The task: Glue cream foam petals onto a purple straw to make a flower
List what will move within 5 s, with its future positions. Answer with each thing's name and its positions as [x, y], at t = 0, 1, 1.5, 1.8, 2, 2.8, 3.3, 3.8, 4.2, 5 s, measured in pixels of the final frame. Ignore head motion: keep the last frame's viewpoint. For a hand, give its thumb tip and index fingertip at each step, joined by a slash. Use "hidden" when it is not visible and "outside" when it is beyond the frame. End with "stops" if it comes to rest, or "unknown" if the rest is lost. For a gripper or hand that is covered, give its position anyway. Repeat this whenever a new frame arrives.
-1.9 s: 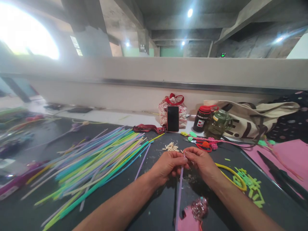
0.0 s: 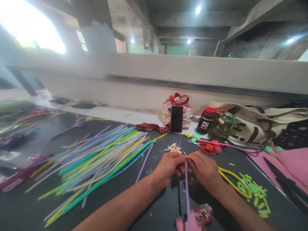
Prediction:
purple straw: [187, 194] [184, 201] [157, 197] [162, 183] [185, 160] [168, 196] [168, 199] [169, 203] [172, 199] [167, 192]
left hand: [188, 159]/[187, 163] [187, 163]/[189, 172] [190, 161]/[191, 159] [190, 160]/[187, 148] [191, 160]/[187, 148] [191, 161]/[189, 166] [192, 163]/[190, 168] [193, 164]/[191, 169] [192, 163]/[190, 168] [193, 162]/[192, 168]
right hand: [188, 162]/[186, 163] [189, 161]/[189, 160] [195, 151]/[191, 153] [192, 154]/[188, 154] [190, 157]/[187, 157] [195, 151]/[187, 152] [192, 157]/[188, 157] stops

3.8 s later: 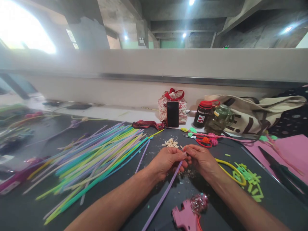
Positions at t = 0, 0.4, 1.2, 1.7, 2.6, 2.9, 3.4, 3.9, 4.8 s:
purple straw: [165, 194] [168, 190] [162, 184] [161, 184] [161, 184] [162, 186] [165, 188] [159, 189] [161, 192]
right hand: [186, 149]/[183, 150] [186, 147]/[182, 149] [187, 149]/[184, 149] [190, 142]/[184, 145] [188, 144]/[183, 146] [187, 150]/[184, 149] [186, 148]/[187, 154] [184, 151]/[183, 152] [182, 154]/[182, 157]

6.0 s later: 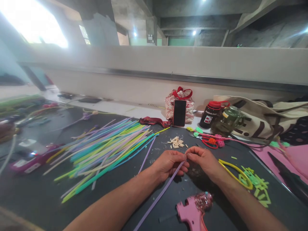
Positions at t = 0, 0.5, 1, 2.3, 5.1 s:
purple straw: [162, 193] [167, 195] [175, 195] [163, 206] [173, 181]
left hand: [186, 157]/[187, 160] [188, 160]/[184, 162] [189, 160]/[186, 164] [180, 152]/[178, 153] [181, 157]/[179, 159]
right hand: [187, 155]/[186, 157] [188, 152]/[185, 154] [186, 155]/[185, 156] outside unknown

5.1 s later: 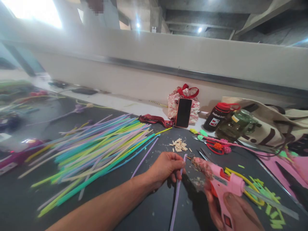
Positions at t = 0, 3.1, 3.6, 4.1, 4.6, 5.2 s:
purple straw: [177, 194] [176, 195] [174, 192] [170, 194] [169, 190] [170, 188]
left hand: [187, 165]/[184, 167] [186, 166]/[184, 168] [181, 157]/[179, 161] [180, 154]/[177, 156] [178, 151]/[176, 154] [179, 152]/[176, 156]

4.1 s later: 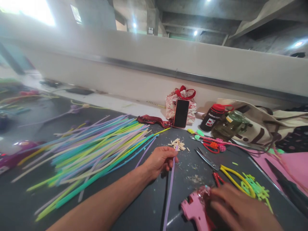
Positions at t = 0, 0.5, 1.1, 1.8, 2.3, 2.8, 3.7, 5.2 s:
cream foam petal: hidden hidden hidden [186, 148] [189, 147] [191, 155] [186, 158] [185, 158]
left hand: [179, 153]/[176, 156] [177, 151]/[175, 153] [178, 151]/[175, 155] [178, 152]/[176, 156] [181, 154]/[179, 158] [187, 162]/[187, 164] [187, 163]/[185, 166] [186, 162]/[184, 168]
right hand: [213, 204]/[207, 199] [185, 146]/[187, 147] [186, 146]/[183, 148] [188, 147]/[184, 146] [189, 146]/[188, 145] [193, 156]/[194, 155] [187, 158]/[188, 159] [189, 158]/[186, 157]

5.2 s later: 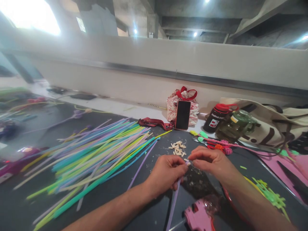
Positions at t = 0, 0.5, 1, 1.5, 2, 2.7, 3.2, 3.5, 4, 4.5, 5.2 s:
purple straw: [175, 199] [174, 199] [175, 199] [174, 199] [171, 196] [162, 188] [164, 190] [175, 192] [163, 196] [151, 198] [146, 196]
cream foam petal: [188, 162] [189, 165] [189, 164] [187, 161] [187, 162] [186, 154] [188, 158] [188, 158] [186, 157] [185, 157] [193, 176]
left hand: [189, 167]/[187, 173] [187, 171]/[187, 177] [188, 171]/[188, 177] [185, 170]/[186, 176] [188, 165]/[186, 171] [184, 158]/[179, 167] [186, 163]/[183, 170] [187, 165]/[184, 171] [183, 158]/[179, 162] [185, 165]/[183, 167] [189, 182]/[187, 177]
right hand: [192, 163]/[189, 162] [190, 170]/[188, 166] [191, 170]/[188, 164] [188, 167]/[186, 158] [197, 163]/[192, 148] [187, 162]/[185, 160] [185, 164]/[184, 161] [184, 166]/[185, 164] [200, 154]/[200, 156] [193, 155]/[188, 153] [198, 173]/[191, 177]

